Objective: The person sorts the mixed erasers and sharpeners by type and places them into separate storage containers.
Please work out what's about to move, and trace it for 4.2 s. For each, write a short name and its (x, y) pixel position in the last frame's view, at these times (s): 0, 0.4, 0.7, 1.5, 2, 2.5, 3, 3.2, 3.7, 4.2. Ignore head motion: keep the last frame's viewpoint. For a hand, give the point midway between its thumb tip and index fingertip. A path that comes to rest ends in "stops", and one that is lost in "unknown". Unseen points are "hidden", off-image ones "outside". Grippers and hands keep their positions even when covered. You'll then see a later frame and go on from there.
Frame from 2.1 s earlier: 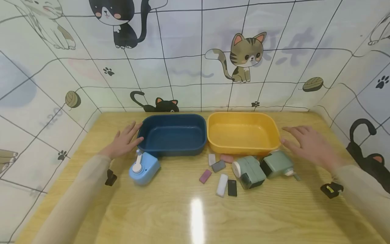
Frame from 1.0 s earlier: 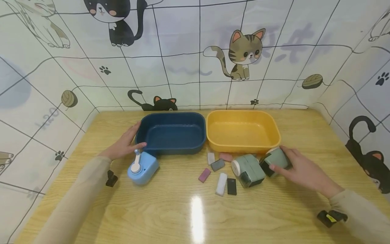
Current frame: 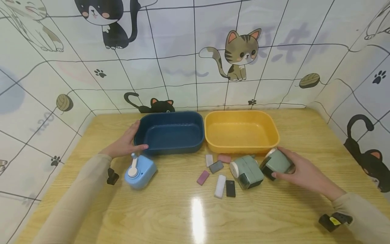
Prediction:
small green pencil sharpener: (276, 164) (278, 166) (281, 165) (296, 153) (298, 144) (293, 141) (284, 138) (282, 138) (277, 139) (272, 137)
right hand: (278, 159) (280, 161) (283, 161) (300, 148) (303, 140) (298, 136) (289, 133) (286, 134) (281, 135) (275, 133)

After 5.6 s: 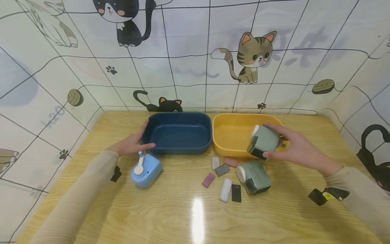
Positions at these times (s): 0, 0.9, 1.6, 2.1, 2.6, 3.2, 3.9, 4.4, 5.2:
small green pencil sharpener: (264, 142) (253, 142) (246, 139) (242, 137) (240, 133) (234, 134) (227, 136) stops
right hand: (266, 138) (255, 138) (247, 136) (243, 134) (240, 130) (234, 133) (227, 138) stops

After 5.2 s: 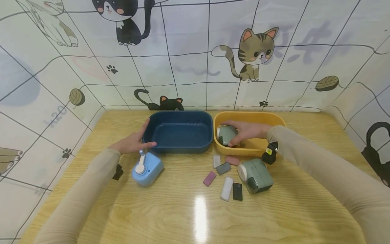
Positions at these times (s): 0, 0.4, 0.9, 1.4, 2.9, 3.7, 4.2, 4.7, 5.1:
right hand: (227, 134) (229, 133) (232, 135) (234, 141) (243, 161) (252, 170) (258, 176) stops

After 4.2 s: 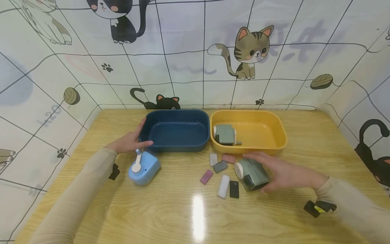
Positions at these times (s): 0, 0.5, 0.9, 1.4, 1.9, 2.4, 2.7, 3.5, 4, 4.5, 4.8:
large green pencil sharpener: (252, 174) (252, 173) (253, 173) (252, 173) (251, 174) (251, 173) (250, 172) (255, 165) (257, 162) (258, 161) (260, 160)
right hand: (254, 174) (254, 171) (254, 172) (254, 173) (253, 174) (253, 173) (252, 172) (257, 165) (259, 161) (260, 160) (262, 160)

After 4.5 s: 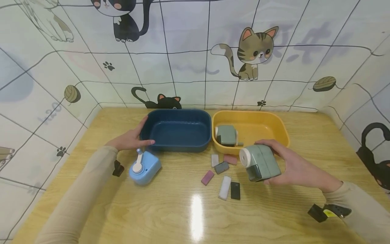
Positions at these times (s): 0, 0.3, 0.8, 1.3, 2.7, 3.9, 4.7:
large green pencil sharpener: (260, 163) (263, 162) (265, 161) (264, 161) (263, 138) (256, 131) (253, 134)
right hand: (263, 162) (265, 162) (267, 161) (266, 160) (266, 137) (258, 130) (255, 134)

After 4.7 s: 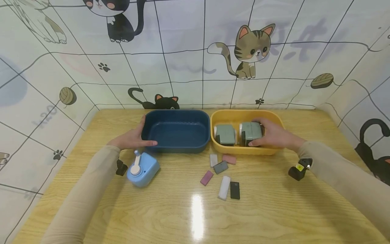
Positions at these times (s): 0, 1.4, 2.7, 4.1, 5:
right hand: (253, 133) (250, 128) (247, 129) (213, 155) (193, 162)

